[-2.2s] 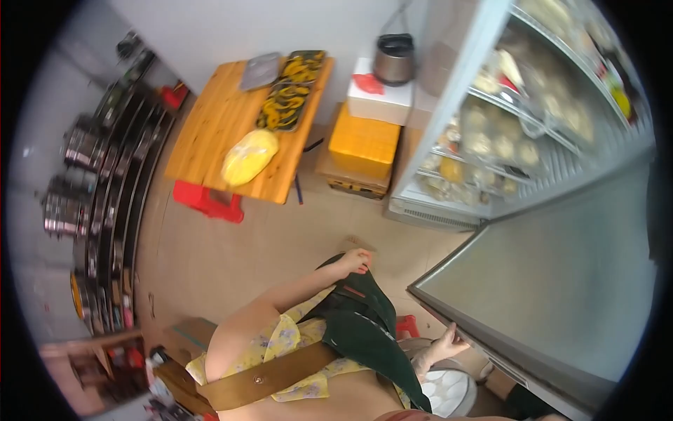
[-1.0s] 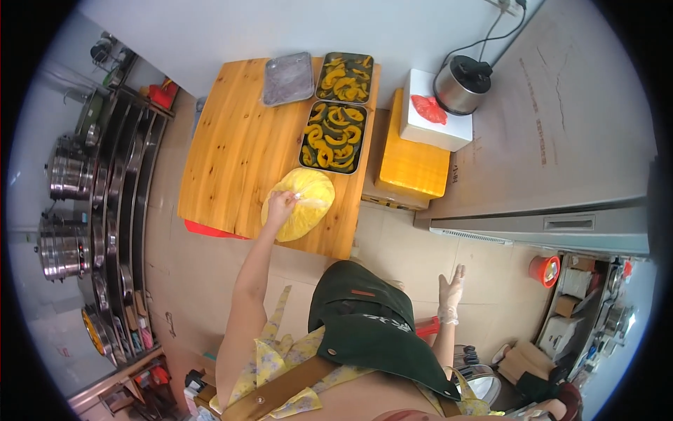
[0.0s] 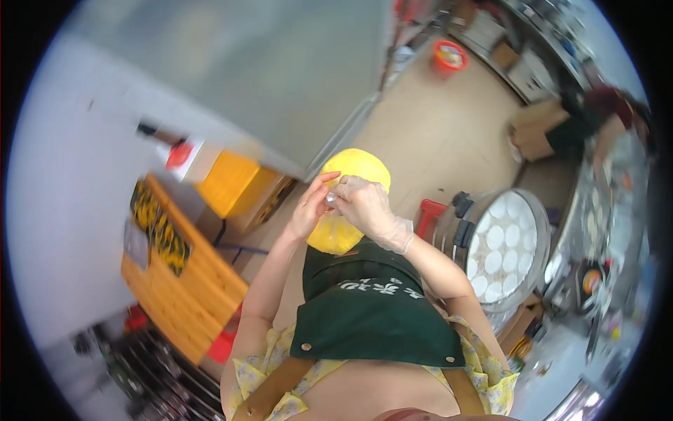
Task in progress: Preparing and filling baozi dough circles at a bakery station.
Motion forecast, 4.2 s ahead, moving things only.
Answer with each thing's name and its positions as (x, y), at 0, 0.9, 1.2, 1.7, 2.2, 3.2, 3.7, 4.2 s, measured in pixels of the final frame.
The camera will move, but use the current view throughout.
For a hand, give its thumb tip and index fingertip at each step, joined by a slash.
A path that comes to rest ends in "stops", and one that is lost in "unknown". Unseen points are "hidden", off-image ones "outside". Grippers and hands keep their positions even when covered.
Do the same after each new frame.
plastic bag of yellow filling: (349, 198) (523, 99) (547, 130) (582, 176) (594, 227) (606, 233) (601, 235) (588, 234)
left hand: (322, 186)/(338, 175) (501, 111)/(506, 117) (538, 121)/(547, 131) (574, 167)/(574, 168) (588, 227)/(587, 228) (605, 222)/(606, 224) (605, 214)/(607, 229) (601, 198)/(599, 204)
right hand: (336, 202)/(336, 194) (533, 124)/(537, 120) (534, 125)/(535, 125) (576, 179)/(578, 179) (585, 244)/(585, 242) (596, 265)/(595, 266) (589, 234)/(590, 235) (575, 241)/(575, 246)

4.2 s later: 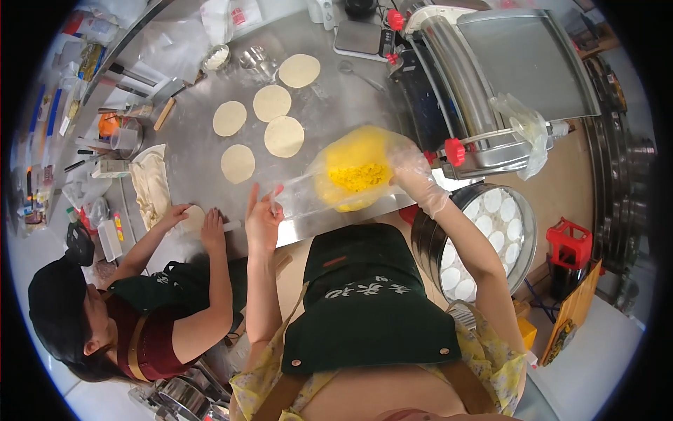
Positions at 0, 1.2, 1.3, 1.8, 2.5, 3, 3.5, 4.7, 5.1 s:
left hand: (277, 208)/(261, 180) (319, 216)/(307, 186) (322, 216)/(312, 179) (299, 170)/(306, 160) (514, 151)/(525, 150) (514, 194)/(517, 191) (412, 292)/(416, 273) (435, 315)/(441, 312) (417, 274)/(417, 270)
right hand: (388, 176)/(385, 160) (397, 178)/(382, 157) (397, 159)/(387, 136) (387, 177)/(377, 159) (432, 237)/(432, 220) (533, 246)/(529, 225) (446, 289)/(442, 283) (445, 351)/(446, 357) (449, 319)/(446, 312)

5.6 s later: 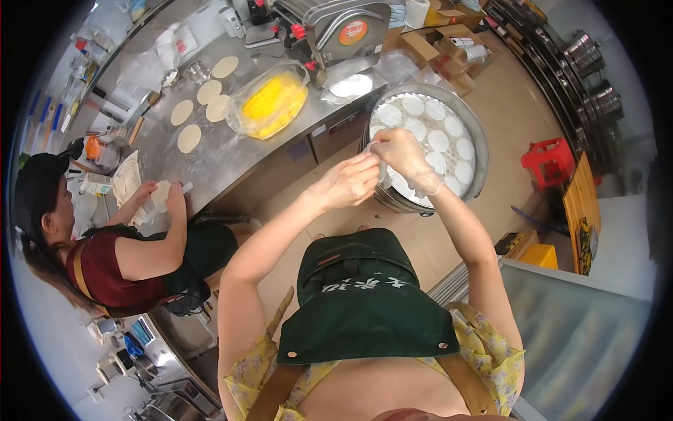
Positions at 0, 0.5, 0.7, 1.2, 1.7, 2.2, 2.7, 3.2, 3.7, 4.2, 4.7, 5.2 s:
left hand: (370, 187)/(369, 180) (361, 186)/(360, 179) (360, 204)/(358, 202) (355, 191)/(357, 192) (335, 118)/(348, 115) (327, 123)/(337, 117) (300, 115)/(319, 99) (333, 97)/(312, 68) (327, 106)/(298, 77) (273, 96)/(302, 80) (313, 89)/(296, 63) (320, 115)/(313, 91)
right hand: (378, 150)/(374, 146) (374, 161)/(371, 159) (360, 171)/(361, 170) (349, 184)/(354, 185) (338, 174)/(341, 170) (342, 172)/(344, 168) (333, 177)/(335, 172) (333, 145)/(334, 135) (313, 180)/(314, 174) (315, 155)/(316, 149) (312, 169)/(318, 157) (317, 139)/(316, 135)

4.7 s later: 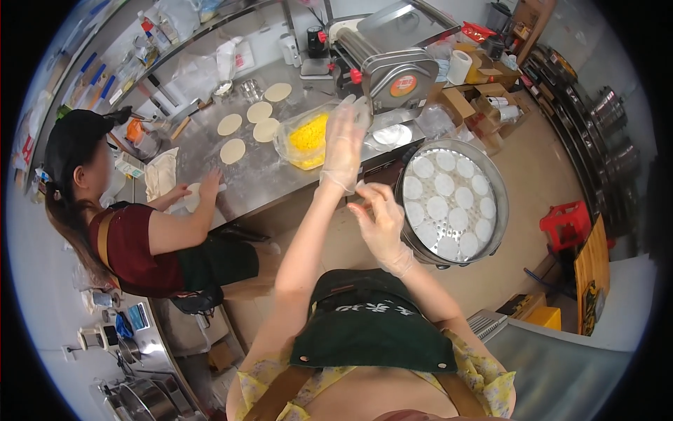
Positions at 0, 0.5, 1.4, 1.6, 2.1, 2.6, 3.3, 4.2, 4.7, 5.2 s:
left hand: (364, 133)/(352, 107) (363, 158)/(360, 135) (355, 133)/(349, 115) (302, 126)/(326, 119) (303, 134)/(325, 120) (330, 120)/(329, 107) (291, 125)/(310, 109) (302, 133)/(321, 117) (304, 134)/(321, 117) (281, 139)/(321, 108)
right hand: (352, 206)/(360, 196) (360, 180)/(359, 176) (334, 201)/(332, 196) (326, 206)/(330, 186) (342, 194)/(342, 197) (347, 178)/(341, 167) (319, 207)/(322, 201) (348, 193)/(347, 182) (351, 178)/(352, 168) (341, 209)/(336, 194)

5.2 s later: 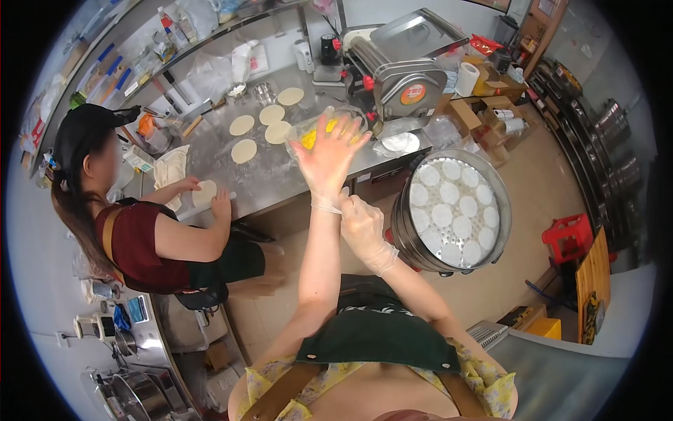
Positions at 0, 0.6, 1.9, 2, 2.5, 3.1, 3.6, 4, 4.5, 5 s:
plastic bag of yellow filling: (326, 134) (326, 134) (326, 134) (326, 134) (326, 134) (326, 134) (326, 134) (323, 136) (327, 138) (333, 152)
left hand: (294, 139)/(333, 111) (363, 137)/(344, 112) (312, 121)/(342, 111) (306, 122)/(341, 109) (292, 134)/(313, 117) (251, 190)/(295, 148) (360, 238)/(378, 222) (328, 186)/(320, 157) (313, 138)/(301, 127) (295, 124)/(293, 121)
right hand: (349, 209)/(344, 195) (355, 180)/(359, 173) (319, 213)/(312, 195) (319, 217)/(314, 199) (333, 234)/(332, 230) (276, 247)/(273, 235) (311, 232)/(306, 224) (351, 155)/(346, 146) (346, 136)/(341, 119) (361, 168)/(363, 158)

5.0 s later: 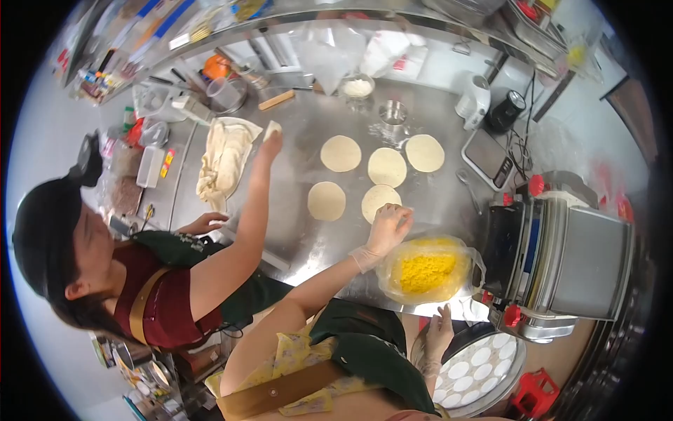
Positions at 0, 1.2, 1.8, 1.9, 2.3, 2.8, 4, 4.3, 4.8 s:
left hand: (411, 221)/(412, 214) (233, 45)/(205, 52) (336, 144)/(322, 128) (360, 167)/(350, 148) (451, 311)/(458, 297) (481, 388)/(498, 378) (505, 364)/(498, 364) (558, 327)/(554, 321) (546, 370)/(539, 372)
right hand: (436, 319)/(447, 306) (417, 296)/(424, 281) (407, 281)/(411, 273) (401, 301)/(406, 296) (409, 397)/(421, 393) outside (573, 377)/(576, 374) (603, 332)/(603, 330) (617, 246)/(620, 249)

